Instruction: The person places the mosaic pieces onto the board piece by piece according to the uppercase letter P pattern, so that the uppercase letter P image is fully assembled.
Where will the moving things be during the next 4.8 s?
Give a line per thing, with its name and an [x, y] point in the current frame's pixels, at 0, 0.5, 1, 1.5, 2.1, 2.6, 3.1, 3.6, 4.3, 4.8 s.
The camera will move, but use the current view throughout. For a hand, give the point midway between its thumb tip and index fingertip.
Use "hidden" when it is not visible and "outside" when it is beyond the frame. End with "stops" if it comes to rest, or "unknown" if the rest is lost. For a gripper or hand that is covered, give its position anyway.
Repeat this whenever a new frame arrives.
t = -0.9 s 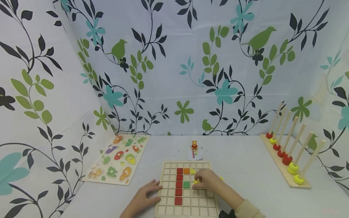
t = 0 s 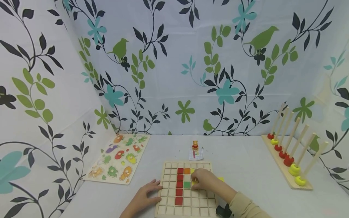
yellow mosaic piece: [221, 179] [221, 179] [221, 179] [221, 179] [221, 179] [221, 180] [219, 177] [220, 177] [196, 175] [193, 179]
right hand: [189, 186] [189, 185] [192, 179] [208, 170] [216, 175] [218, 180] [218, 179] [216, 177] [193, 175] [190, 178]

